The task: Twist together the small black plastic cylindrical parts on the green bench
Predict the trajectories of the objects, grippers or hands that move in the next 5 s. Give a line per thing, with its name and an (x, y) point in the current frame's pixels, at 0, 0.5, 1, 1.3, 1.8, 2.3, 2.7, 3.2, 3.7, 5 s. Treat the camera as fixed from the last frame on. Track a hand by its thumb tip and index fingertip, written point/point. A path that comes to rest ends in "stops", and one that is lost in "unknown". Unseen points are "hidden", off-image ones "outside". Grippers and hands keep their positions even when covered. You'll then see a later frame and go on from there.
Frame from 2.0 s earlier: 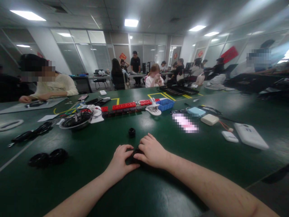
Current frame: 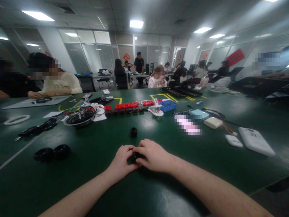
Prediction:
right hand: (137, 161)/(133, 152) (137, 162)/(130, 159) (136, 165)/(137, 165) (136, 159)/(139, 159) (135, 157)/(141, 150) (133, 162)/(140, 149) (131, 166)/(139, 151) (133, 164)/(135, 153) (138, 160)/(132, 154) (138, 160)/(132, 154)

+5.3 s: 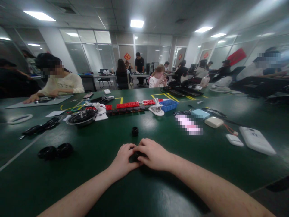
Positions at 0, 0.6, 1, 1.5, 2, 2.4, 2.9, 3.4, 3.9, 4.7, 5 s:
right hand: (140, 159)/(134, 152) (137, 159)/(138, 161) (137, 152)/(141, 152) (135, 158)/(141, 147) (140, 159)/(134, 153) (141, 158)/(133, 152) (141, 157)/(134, 153) (141, 158)/(133, 155) (139, 153)/(141, 158) (135, 156)/(143, 149) (132, 162)/(143, 150)

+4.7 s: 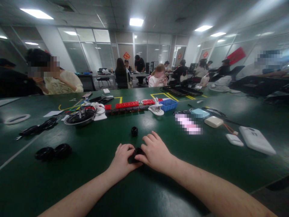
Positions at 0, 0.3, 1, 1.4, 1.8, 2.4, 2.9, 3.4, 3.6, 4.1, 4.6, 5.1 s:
black plastic cap nut: (139, 153) (139, 153) (138, 155) (136, 158) (137, 156) (138, 155) (140, 155) (141, 145) (148, 137) (150, 141) hidden hidden
black plastic threaded cylinder: (133, 159) (133, 159) (133, 159) (132, 159) (132, 160) (133, 159) (133, 159) (135, 157) (137, 154) stops
left hand: (139, 162)/(138, 156) (140, 162)/(138, 155) (140, 164)/(139, 156) (139, 165)/(139, 155) (139, 164)/(139, 154) (140, 163)/(140, 154) (140, 163)/(140, 154) (140, 163)/(140, 152) (139, 161)/(139, 147) (140, 162)/(136, 139) (140, 162)/(140, 143) (140, 161)/(140, 142)
right hand: (134, 157)/(142, 149) (131, 163)/(142, 151) (131, 164)/(137, 151) (132, 168)/(134, 154) (137, 161)/(130, 157) (137, 160)/(137, 152) (136, 165)/(136, 151) (139, 153)/(139, 140) (145, 142)/(145, 130) (149, 143)/(151, 142) (147, 149)/(150, 149) (146, 150)/(150, 149)

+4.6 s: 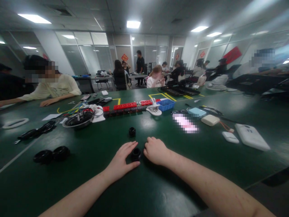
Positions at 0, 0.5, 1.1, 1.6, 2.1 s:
left hand: (138, 162)/(138, 143) (138, 161)/(137, 142) (136, 160)/(133, 159) stops

